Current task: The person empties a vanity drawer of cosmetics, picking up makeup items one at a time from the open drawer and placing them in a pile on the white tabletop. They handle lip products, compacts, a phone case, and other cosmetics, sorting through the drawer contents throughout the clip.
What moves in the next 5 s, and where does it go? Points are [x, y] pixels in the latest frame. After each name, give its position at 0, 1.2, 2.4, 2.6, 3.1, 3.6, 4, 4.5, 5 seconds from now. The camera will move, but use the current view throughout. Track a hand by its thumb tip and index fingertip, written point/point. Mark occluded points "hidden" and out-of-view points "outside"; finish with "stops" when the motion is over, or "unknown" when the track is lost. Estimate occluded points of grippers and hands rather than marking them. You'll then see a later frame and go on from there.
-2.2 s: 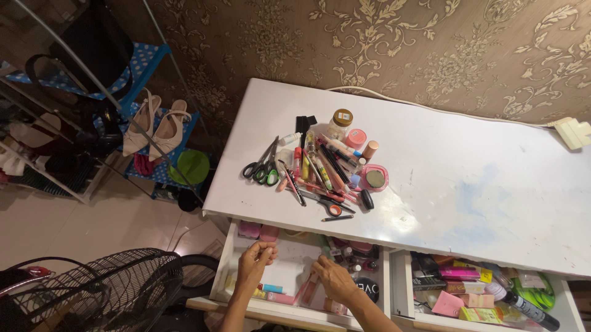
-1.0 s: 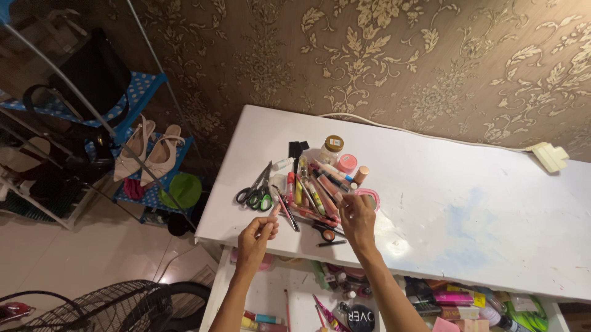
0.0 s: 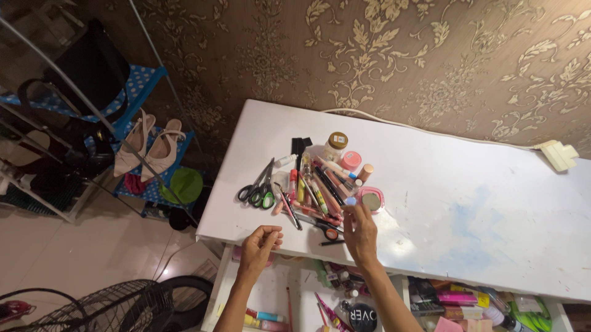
magenta mascara tube: [331, 314] [321, 302] [311, 274] [319, 252] [329, 189] stops
left hand: [276, 234]/[280, 230] [272, 268]/[276, 266] [268, 262]/[273, 259] [268, 256]/[273, 252] [270, 231]/[275, 227] [267, 237]/[272, 235] [263, 246]/[267, 244] [279, 277]/[281, 274] [274, 278]/[278, 275]
right hand: [347, 215]/[345, 209] [312, 302]/[313, 285] [325, 262]/[322, 261] [334, 239]/[331, 239] [355, 198]/[353, 197] [348, 214]/[349, 204] [336, 240]/[333, 236] [314, 295]/[315, 289] [315, 302]/[312, 294]

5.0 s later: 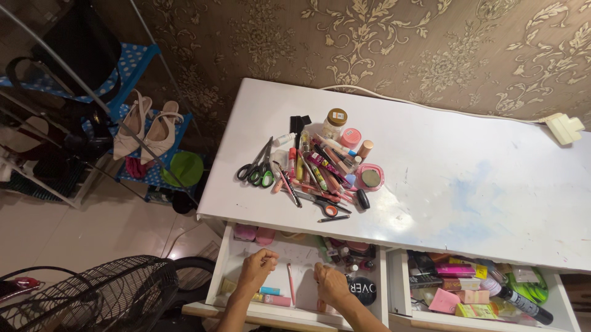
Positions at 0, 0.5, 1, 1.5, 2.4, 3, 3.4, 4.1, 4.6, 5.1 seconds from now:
short pink lip pencil: [319, 282] [309, 251] [319, 196] [322, 195] [322, 195] [322, 195] [322, 195] [322, 195] hidden hidden
long pink makeup pencil: [291, 284] [291, 284] [291, 284] [291, 284] [290, 286] [295, 278] [295, 280] [296, 216] [298, 189] [300, 189]
left hand: [276, 256]/[280, 253] [273, 250]/[279, 247] [270, 243]/[274, 239] [274, 247]/[278, 243] [286, 273]/[290, 267] [280, 280]/[282, 269] [277, 271]/[276, 271] [283, 210]/[282, 209] [280, 180]/[280, 176] [282, 203]/[285, 199]
right hand: [317, 277]/[314, 271] [316, 248]/[316, 245] [328, 199]/[328, 194] [343, 212]/[342, 210] [345, 220]/[345, 217] stops

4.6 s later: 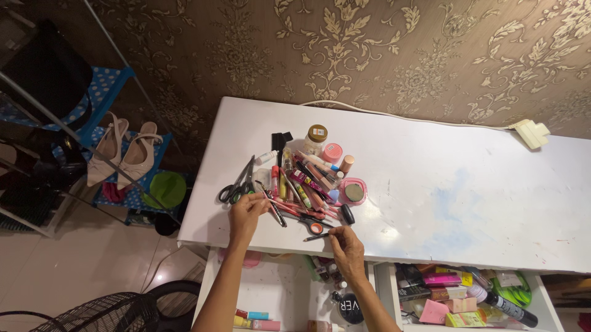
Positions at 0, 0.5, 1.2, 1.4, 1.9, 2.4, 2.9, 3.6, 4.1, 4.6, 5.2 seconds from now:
small peach foundation bottle: [321, 326] [321, 326] [316, 325] [317, 325] [317, 321] [318, 279] [364, 221] [359, 209] stops
left hand: [264, 199]/[265, 194] [267, 222]/[270, 217] [265, 266]/[269, 266] [264, 270]/[268, 270] [264, 268]/[268, 268] [265, 255]/[270, 254] [275, 232]/[279, 231] [276, 229]/[281, 228] [269, 255]/[271, 255] [239, 292]/[247, 287] [237, 310]/[239, 308]
right hand: [332, 236]/[332, 233] [332, 236]/[332, 235] [314, 322]/[310, 316] [311, 322]/[311, 316] [309, 327]/[316, 320] [308, 281]/[309, 274] [358, 219]/[370, 211] [353, 212]/[364, 200] [330, 262]/[332, 259] [291, 305]/[289, 301] [286, 306]/[284, 301]

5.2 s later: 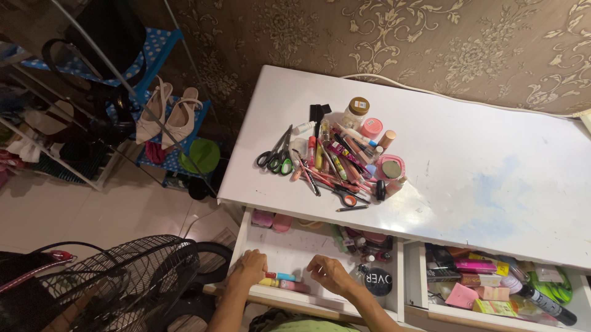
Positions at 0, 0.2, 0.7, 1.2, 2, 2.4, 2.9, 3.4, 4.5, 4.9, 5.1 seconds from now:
red lip tint tube: [270, 275] [270, 274] [287, 220] [299, 165] [307, 166] stops
lip gloss with blue cap: [287, 277] [287, 277] [287, 277] [287, 277] [287, 277] [287, 277] [286, 277] [295, 270] [351, 154] stops
left hand: [264, 271]/[266, 269] [267, 272]/[268, 270] [287, 223]/[288, 218] [301, 167]/[298, 158] [286, 181]/[292, 174] [269, 210]/[276, 209] [256, 230]/[263, 228] [259, 230]/[266, 228] [284, 185]/[291, 184] [278, 196]/[284, 195] [274, 205]/[280, 202]
right hand: [310, 273]/[308, 268] [310, 271]/[309, 267] [315, 249]/[314, 245] [325, 218]/[324, 216] [333, 214]/[331, 213] [320, 239]/[315, 236] [291, 280]/[289, 271] [300, 275]/[299, 267] [360, 166]/[362, 160] [364, 176]/[365, 171] [347, 208]/[348, 202]

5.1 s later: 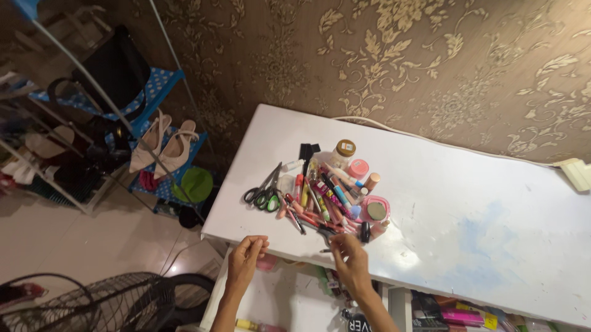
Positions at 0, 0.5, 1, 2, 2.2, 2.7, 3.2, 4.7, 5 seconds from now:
chunky pink lip cream tube: [272, 328] [272, 328] [272, 327] [339, 196] [344, 190] stops
yellow cosmetic tube: [246, 325] [246, 325] [246, 325] [246, 325] [246, 325] [246, 325] [246, 325] [253, 317] [262, 295]
left hand: [260, 240]/[266, 237] [254, 258]/[260, 255] [251, 257]/[258, 256] [269, 204]/[276, 205] [274, 197]/[281, 197] [273, 200]/[280, 199] [273, 237]/[277, 238] [252, 321]/[251, 316] [270, 293]/[270, 292]
right hand: [333, 246]/[334, 240] [292, 316]/[290, 310] outside/[280, 325] [340, 201]/[344, 197] [343, 192]/[348, 191] [343, 192]/[349, 191] [333, 241]/[333, 235] [302, 301]/[299, 297] [304, 288]/[301, 283]

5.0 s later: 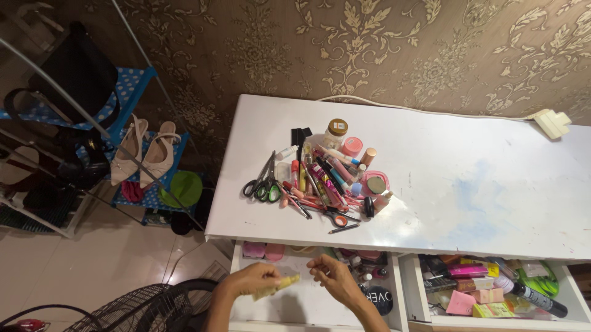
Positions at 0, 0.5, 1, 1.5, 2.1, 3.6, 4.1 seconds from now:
yellow cosmetic tube: [276, 287] [278, 192] [298, 180] stops
translucent beige phone case: hidden hidden hidden hidden hidden [312, 252] [305, 268]
left hand: [283, 284]/[282, 283] [278, 197]/[275, 187] [293, 185]/[295, 177] [287, 211]/[294, 212] [278, 258]/[283, 257] [271, 257]/[275, 254] [275, 257]/[279, 254]
right hand: [314, 273]/[311, 268] [324, 229]/[321, 225] [326, 234]/[323, 231] [326, 248]/[322, 245] [324, 289]/[321, 277] [300, 241]/[316, 237] [310, 266]/[316, 264]

